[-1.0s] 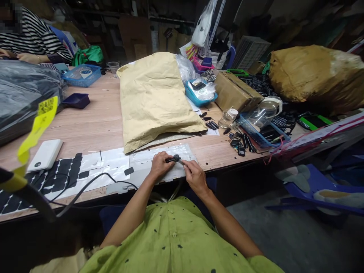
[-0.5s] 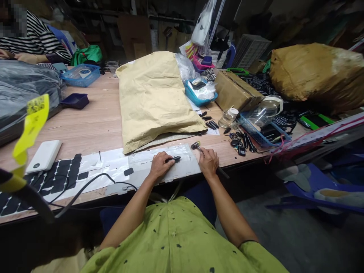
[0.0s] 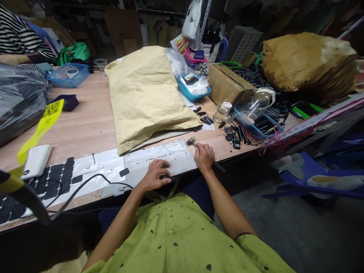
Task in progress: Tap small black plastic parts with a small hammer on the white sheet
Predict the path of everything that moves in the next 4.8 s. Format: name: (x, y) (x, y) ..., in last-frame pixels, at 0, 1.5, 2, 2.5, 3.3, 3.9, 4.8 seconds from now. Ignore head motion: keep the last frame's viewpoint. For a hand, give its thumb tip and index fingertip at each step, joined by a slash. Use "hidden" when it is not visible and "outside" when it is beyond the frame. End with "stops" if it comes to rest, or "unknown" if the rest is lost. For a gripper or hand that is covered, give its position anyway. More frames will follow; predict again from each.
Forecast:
handful of black plastic parts: hidden hidden hidden (142, 151) (160, 138) stops

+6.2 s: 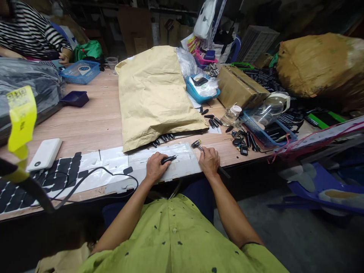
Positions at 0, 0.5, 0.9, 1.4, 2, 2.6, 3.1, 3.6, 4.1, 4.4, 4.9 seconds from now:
small hammer: (200, 148) (180, 161) (181, 158) (179, 158) (193, 150) (200, 148) stops
small black plastic part: (169, 159) (169, 159) (170, 159) (170, 158) (171, 158) (167, 178) hidden hidden hidden hidden hidden
small black plastic part: hidden hidden hidden hidden hidden hidden hidden hidden hidden (167, 147) (168, 156)
left hand: (167, 161)/(168, 158) (169, 161)/(170, 158) (171, 161)/(172, 158) (170, 162)/(172, 158) (170, 162)/(171, 158) (166, 183)/(169, 177) (168, 180)/(167, 178) (152, 140)/(158, 139) (156, 141)/(161, 141) (169, 148)/(172, 145) (167, 158)/(169, 154)
right hand: (203, 153)/(201, 148) (184, 165)/(177, 159) (186, 163)/(179, 157) (185, 162)/(177, 157) (197, 155)/(192, 150) (202, 152)/(199, 147) stops

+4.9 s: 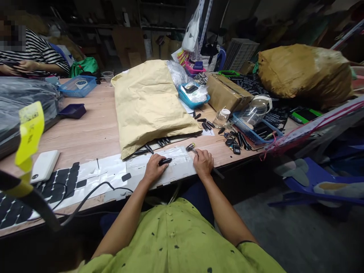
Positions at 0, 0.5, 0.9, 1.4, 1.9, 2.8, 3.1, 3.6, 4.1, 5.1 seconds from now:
small hammer: (194, 151) (184, 157) (178, 159) (174, 161) (185, 153) (197, 150) (197, 150) (197, 150) (197, 150) (184, 158)
small black plastic part: (166, 162) (166, 161) (168, 162) (167, 161) (169, 161) (167, 168) (170, 200) hidden hidden hidden
small black plastic part: (140, 152) (140, 152) (140, 152) (140, 152) (140, 152) (140, 152) (140, 152) (140, 152) (143, 154) (171, 160)
left hand: (165, 164)/(166, 159) (166, 163)/(167, 161) (167, 164)/(169, 161) (167, 164)/(169, 158) (168, 164)/(168, 155) (165, 166)/(166, 173) (171, 193)/(170, 203) (167, 186)/(168, 191) (141, 157)/(142, 155) (170, 163)/(170, 161)
right hand: (197, 155)/(194, 150) (188, 160)/(182, 156) (183, 163)/(176, 158) (179, 163)/(172, 159) (189, 157)/(183, 152) (200, 154)/(197, 149) (200, 154)/(197, 149) (200, 155)/(197, 149) (199, 155)/(197, 149) (189, 161)/(183, 156)

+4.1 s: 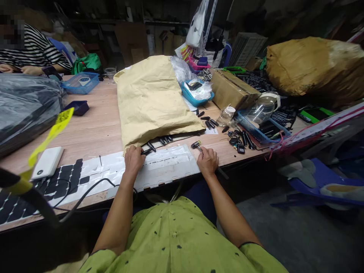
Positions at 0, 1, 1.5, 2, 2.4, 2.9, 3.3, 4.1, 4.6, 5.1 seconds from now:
small hammer: (200, 149) (187, 156) (183, 161) (179, 162) (177, 162) (200, 150) (199, 149) (197, 149) (197, 149) (184, 159)
small black plastic part: (146, 152) (174, 158) (172, 159) (171, 159) (174, 158) (175, 162) (174, 189) hidden hidden hidden
small black plastic part: (152, 147) (152, 147) (152, 147) (152, 147) (152, 147) (152, 147) (152, 147) (152, 147) (171, 159) (172, 158)
left hand: (143, 155)/(144, 152) (172, 161)/(172, 159) (173, 161)/(174, 159) (173, 160)/(174, 160) (173, 161)/(173, 162) (175, 164)/(175, 162) (172, 192)/(174, 187) (152, 149)/(150, 151) (170, 161)/(171, 158) (172, 161)/(173, 159)
right hand: (202, 154)/(200, 148) (191, 159)/(185, 155) (188, 166)/(181, 160) (185, 166)/(177, 161) (183, 166)/(176, 161) (203, 153)/(199, 149) (202, 154)/(198, 149) (200, 154)/(197, 149) (201, 154)/(197, 149) (189, 163)/(182, 158)

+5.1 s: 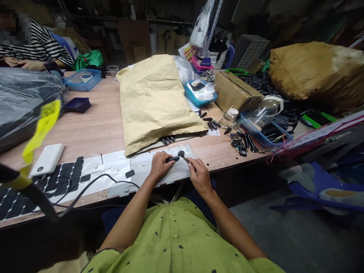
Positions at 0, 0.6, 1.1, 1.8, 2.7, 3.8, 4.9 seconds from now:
small hammer: (185, 159) (180, 161) (201, 149) (200, 149) (199, 149) (181, 159) (199, 149)
left hand: (173, 161)/(173, 159) (173, 161)/(175, 159) (173, 165)/(173, 163) (172, 180)/(172, 173) (169, 161)/(170, 158) (172, 162)/(174, 159) (172, 168)/(174, 164)
right hand: (190, 164)/(183, 159) (185, 165)/(178, 160) (204, 153)/(201, 148) (202, 153)/(199, 148) (201, 153)/(198, 148) (187, 164)/(179, 159) (202, 153)/(198, 148)

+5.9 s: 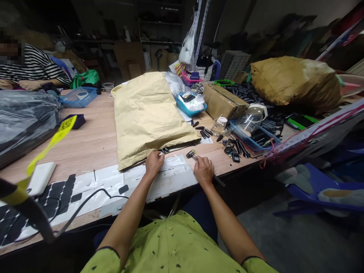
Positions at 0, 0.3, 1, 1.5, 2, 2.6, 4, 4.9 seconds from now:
small hammer: (195, 158) (194, 158) (195, 157) (189, 163) (178, 170) (182, 164) (195, 158) (193, 158)
small black plastic part: hidden (164, 149) (167, 168) (168, 171) (167, 170) (169, 170) hidden hidden
left hand: (163, 154)/(162, 155) (161, 148)/(158, 148) (166, 171)/(168, 168) (167, 173)/(168, 171) (169, 173)/(169, 172) (169, 173)/(171, 171) (169, 178)/(169, 177) (169, 171)/(168, 170)
right hand: (198, 162)/(194, 157) (198, 163)/(194, 157) (198, 162)/(195, 157) (193, 167)/(187, 162) (184, 174)/(176, 169) (188, 168)/(181, 163) (198, 162)/(195, 158) (197, 162)/(194, 157)

